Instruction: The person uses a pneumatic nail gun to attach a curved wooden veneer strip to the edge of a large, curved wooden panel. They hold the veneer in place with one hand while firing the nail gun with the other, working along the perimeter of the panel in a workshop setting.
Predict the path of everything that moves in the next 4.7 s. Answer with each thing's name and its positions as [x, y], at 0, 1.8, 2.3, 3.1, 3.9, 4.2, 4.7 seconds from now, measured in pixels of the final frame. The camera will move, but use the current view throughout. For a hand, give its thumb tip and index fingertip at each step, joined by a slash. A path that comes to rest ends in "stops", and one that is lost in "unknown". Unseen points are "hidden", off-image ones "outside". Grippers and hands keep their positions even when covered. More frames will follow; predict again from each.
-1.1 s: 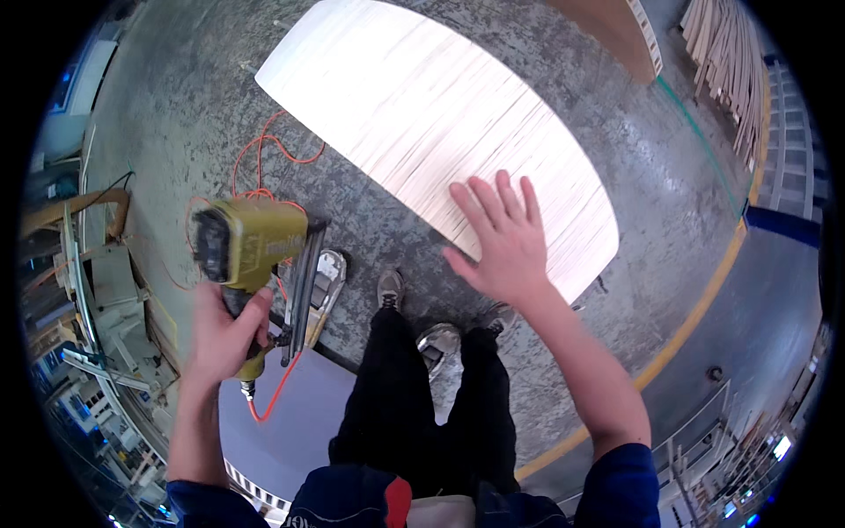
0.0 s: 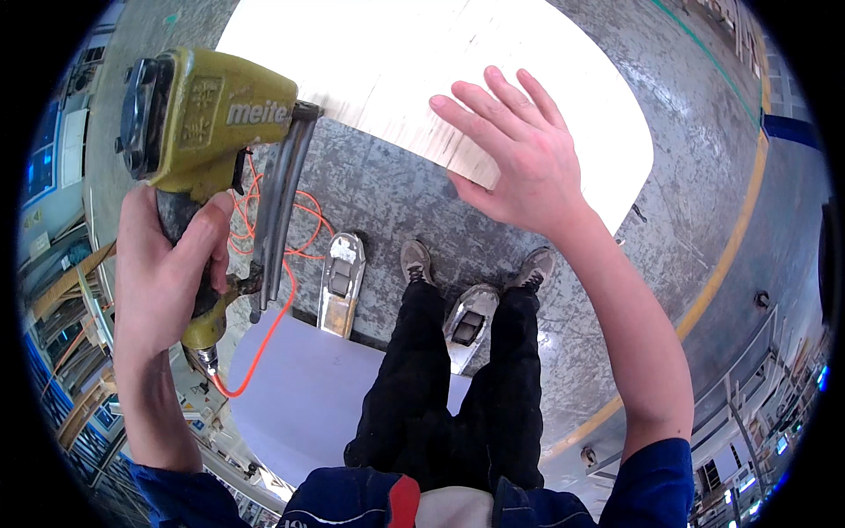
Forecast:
yellow-green pneumatic nail gun: [222, 178] [318, 202] [326, 207] [364, 219] [360, 352] [364, 342] [451, 351]
left hand: [227, 186]/[217, 210] [326, 229]/[319, 268] [339, 239]/[314, 241] [380, 254]/[359, 266] [359, 366]/[361, 363] [364, 352]/[365, 359] [473, 391]/[428, 350]
right hand: [467, 163]/[437, 100] [503, 183]/[492, 133] [500, 181]/[492, 137] [502, 183]/[495, 136] [536, 177]/[512, 147] [536, 180]/[518, 152] [555, 137]/[543, 77]

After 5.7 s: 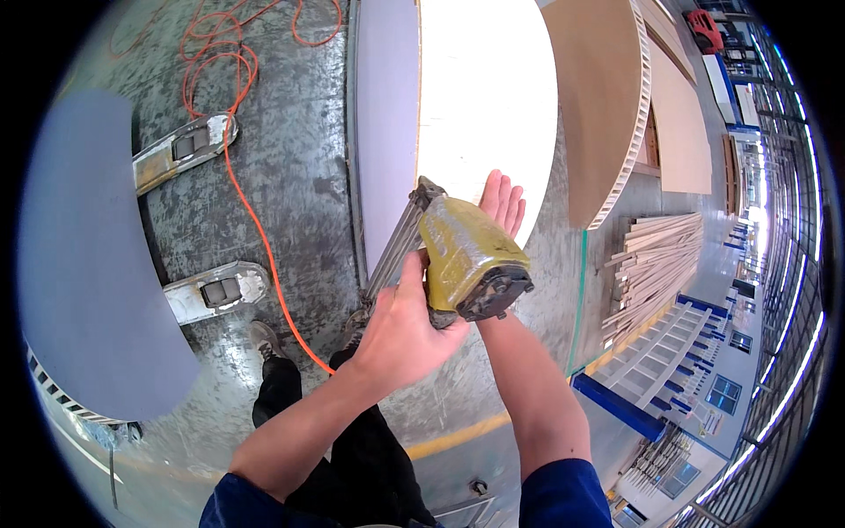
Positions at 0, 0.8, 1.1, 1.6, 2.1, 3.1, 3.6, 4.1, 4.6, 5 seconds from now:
yellow-green pneumatic nail gun: [456, 256] [449, 287] [448, 275] [452, 261] [452, 263] [443, 310] [439, 303] [411, 339] [316, 317] [273, 270]
left hand: [463, 313]/[432, 254] [465, 341]/[435, 284] [463, 332]/[432, 273] [465, 321]/[441, 262] [479, 315]/[443, 260] [457, 366]/[433, 307] [456, 356]/[428, 296] [416, 393]/[395, 327] [312, 342]/[303, 306] [282, 292]/[276, 278]
right hand: [441, 212]/[500, 175] [458, 207]/[498, 173] [459, 205]/[498, 171] [457, 208]/[497, 175] [456, 208]/[496, 175] [461, 209]/[498, 174] [459, 209]/[499, 173] [459, 209]/[499, 172] [444, 229]/[475, 182] [414, 236]/[442, 204]

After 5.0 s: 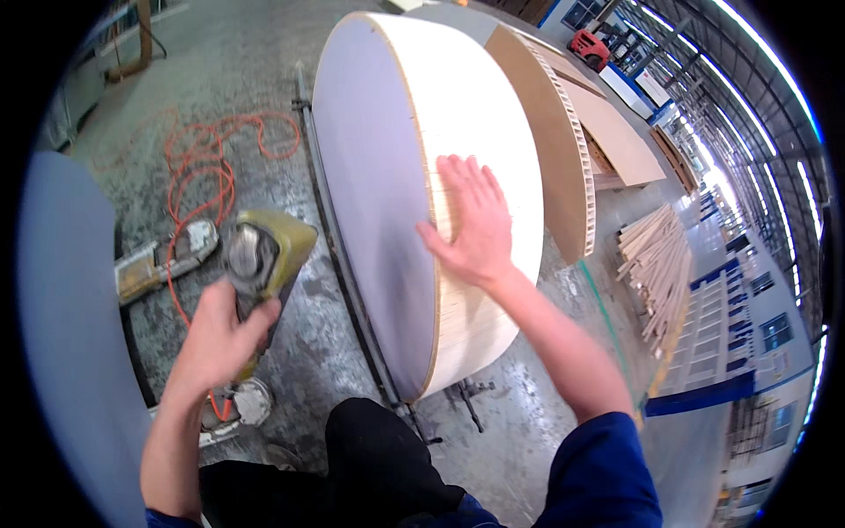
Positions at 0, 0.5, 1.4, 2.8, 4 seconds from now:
yellow-green pneumatic nail gun: [261, 277] [423, 189] [440, 205] [414, 301] [417, 352]
left hand: [274, 306]/[266, 295] [439, 208]/[400, 210] [457, 229]/[414, 228] [422, 328]/[399, 304] [418, 383]/[408, 364]
right hand: [426, 218]/[443, 159] [427, 255]/[444, 212] [421, 259]/[449, 213] [423, 302]/[458, 251] [416, 333]/[463, 282]

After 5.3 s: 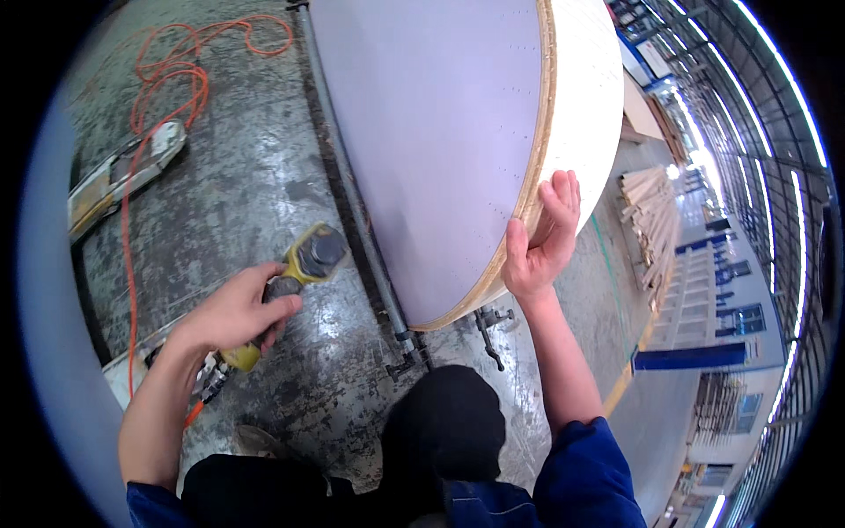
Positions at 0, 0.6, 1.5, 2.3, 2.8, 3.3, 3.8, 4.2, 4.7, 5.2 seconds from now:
yellow-green pneumatic nail gun: [293, 277] [351, 240] [563, 277] [521, 289] [533, 301] [527, 329] [513, 326] [490, 350] [451, 378] [508, 354]
left hand: [299, 301]/[295, 282] [347, 307]/[332, 264] [553, 306]/[531, 293] [508, 324]/[494, 304] [521, 342]/[507, 318] [512, 354]/[498, 357] [500, 352]/[488, 348] [471, 379]/[464, 371] [471, 435]/[437, 351] [491, 397]/[487, 343]
right hand: [507, 218]/[544, 182] [483, 211]/[561, 162] [445, 265]/[517, 223] [449, 265]/[516, 222] [451, 273]/[514, 230] [438, 283]/[501, 239] [433, 289]/[496, 248] [433, 289]/[495, 246] [463, 295]/[513, 256] [483, 415]/[491, 355]

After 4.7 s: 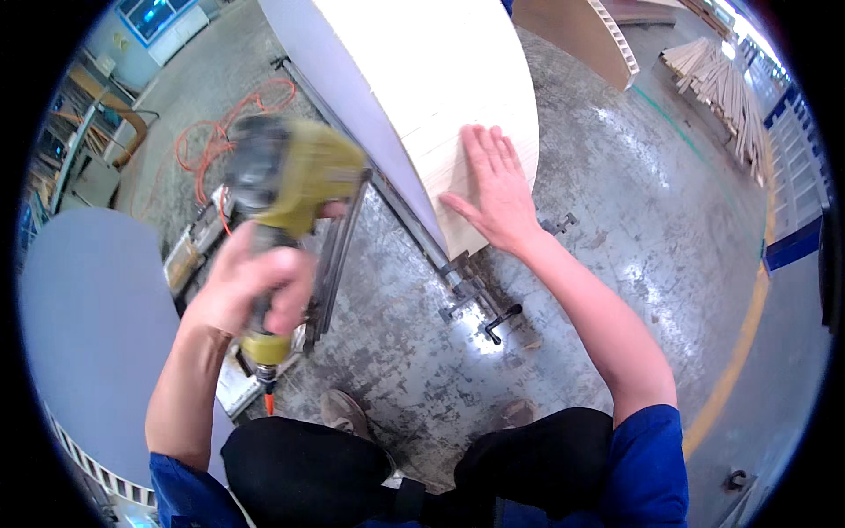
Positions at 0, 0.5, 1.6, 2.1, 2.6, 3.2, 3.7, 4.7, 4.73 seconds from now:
yellow-green pneumatic nail gun: [293, 211] [490, 222] [499, 210] [496, 210] [503, 226] [499, 218] [502, 230] [514, 256] [515, 256]
left hand: [300, 260]/[327, 211] [493, 287]/[460, 217] [459, 242]/[441, 238] [459, 244]/[443, 240] [460, 256]/[440, 253] [458, 246]/[439, 244] [463, 252]/[445, 246] [471, 276]/[452, 263] [470, 277]/[452, 263]
right hand: [445, 189]/[467, 125] [479, 310]/[497, 242] [482, 215]/[494, 187] [480, 218]/[487, 193] [488, 239]/[495, 212] [481, 232]/[490, 206] [483, 250]/[488, 223] [496, 276]/[498, 247] [496, 277]/[498, 248]

